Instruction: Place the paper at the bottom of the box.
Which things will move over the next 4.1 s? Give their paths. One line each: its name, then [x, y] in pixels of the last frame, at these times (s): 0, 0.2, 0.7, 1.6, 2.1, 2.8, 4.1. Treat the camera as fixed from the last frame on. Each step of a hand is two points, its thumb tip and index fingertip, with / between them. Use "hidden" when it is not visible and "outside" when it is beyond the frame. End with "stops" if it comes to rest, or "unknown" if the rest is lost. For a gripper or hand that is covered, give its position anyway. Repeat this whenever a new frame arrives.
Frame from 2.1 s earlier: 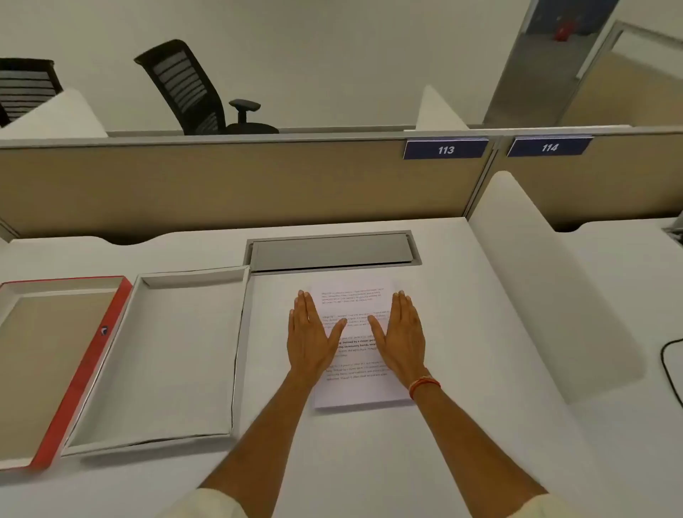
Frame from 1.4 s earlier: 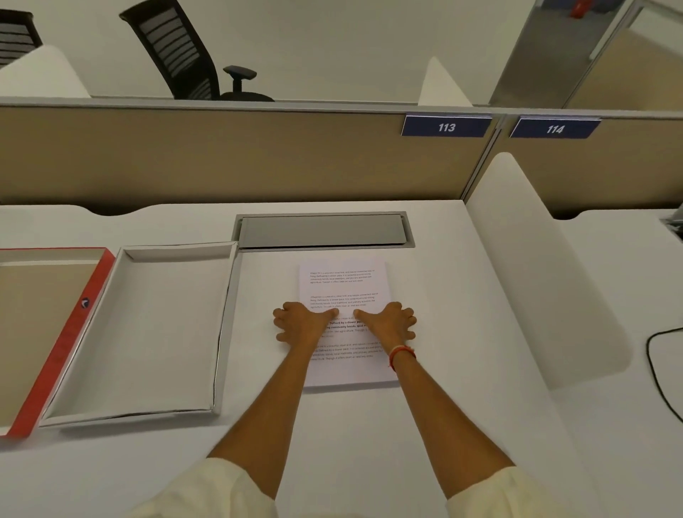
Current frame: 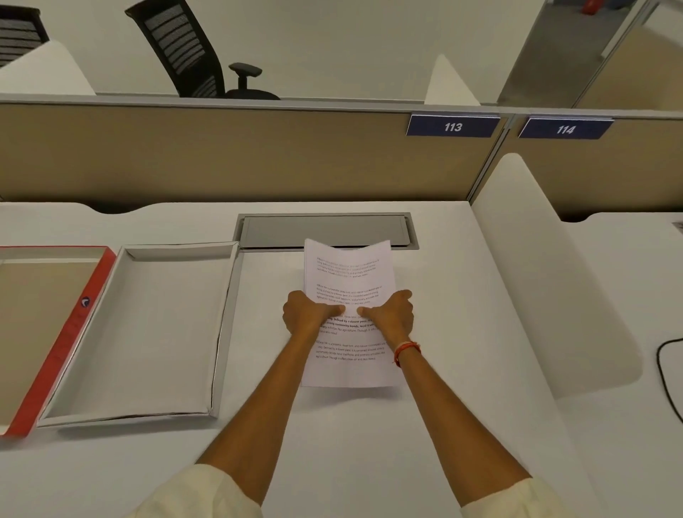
stack of printed paper: [350, 315] [358, 292] [365, 279] [363, 288] [361, 274] [336, 296] [143, 314]
left hand: [342, 302]/[319, 301] [348, 283]/[321, 278] [349, 280]/[322, 267] [349, 292]/[308, 273] [348, 278]/[315, 271] [320, 281]/[295, 279] [134, 300]/[118, 298]
right hand: [359, 306]/[392, 297] [365, 284]/[402, 277] [375, 281]/[415, 272] [373, 296]/[416, 281] [369, 282]/[405, 272] [345, 286]/[380, 276] [160, 306]/[204, 294]

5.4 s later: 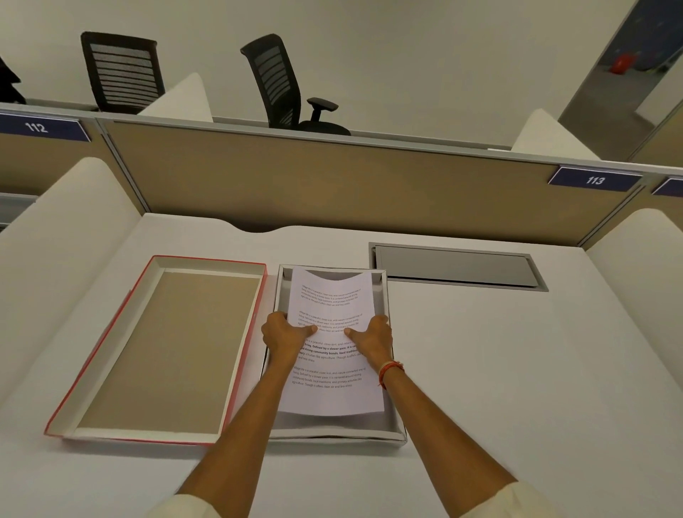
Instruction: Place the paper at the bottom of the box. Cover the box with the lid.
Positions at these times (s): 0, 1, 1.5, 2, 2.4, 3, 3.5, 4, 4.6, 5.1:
left hand: [316, 326]/[300, 325] [316, 331]/[300, 329] [315, 336]/[298, 331] [314, 335]/[297, 332] [313, 337]/[295, 337] [315, 341]/[295, 337] [321, 347]/[300, 326] [343, 379]/[336, 373] [336, 380]/[329, 382] [334, 379]/[331, 383]
right hand: [346, 329]/[367, 323] [351, 334]/[364, 331] [352, 337]/[369, 332] [347, 346]/[369, 334] [349, 352]/[371, 334] [352, 350]/[372, 337] [356, 336]/[372, 322] [353, 299]/[358, 278] [345, 282]/[342, 280] [343, 280]/[337, 288]

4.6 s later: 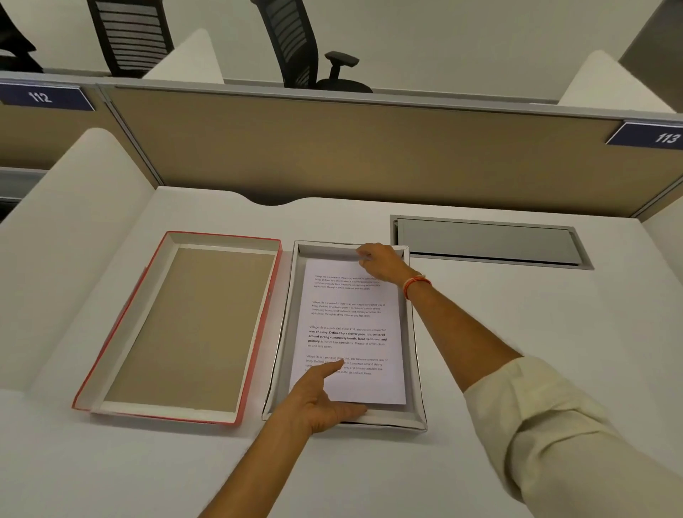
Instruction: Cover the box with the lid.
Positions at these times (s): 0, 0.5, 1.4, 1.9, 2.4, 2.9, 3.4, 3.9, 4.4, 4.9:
red-edged box lid: [195, 323] [195, 323] [195, 323] [195, 323] [197, 325] [198, 327] [186, 310] [193, 308] [208, 299] [328, 320]
left hand: [353, 367]/[346, 366] [351, 365]/[348, 368] [353, 365]/[351, 367] [295, 326]/[308, 331] [139, 318]/[123, 303] [109, 346]/[108, 342] [78, 318]/[82, 304] [129, 294]/[127, 304] [173, 279]/[185, 289] [257, 298]/[264, 284]
right hand: [364, 260]/[360, 257] [362, 257]/[355, 265] [361, 258]/[353, 264] [359, 248]/[352, 245] [273, 321]/[277, 302] [232, 371]/[240, 337] [170, 322]/[192, 296] [131, 270]/[139, 265] [241, 259]/[244, 249] [403, 290]/[399, 297]

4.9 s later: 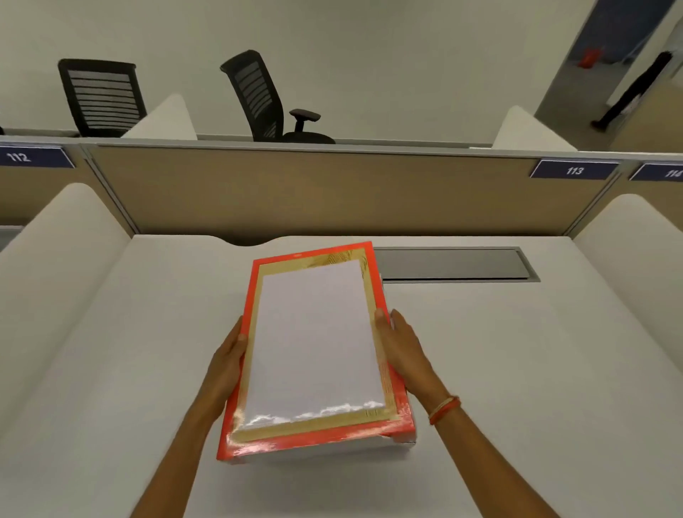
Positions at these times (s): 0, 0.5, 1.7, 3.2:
red-edged box lid: [314, 344] [334, 353] stops
left hand: [245, 329]/[250, 316] [275, 340]/[262, 321] [318, 341]/[296, 314] [333, 334]/[309, 309]
right hand: [380, 307]/[377, 316] [395, 334]/[398, 330] [353, 343]/[374, 313] [366, 342]/[387, 311]

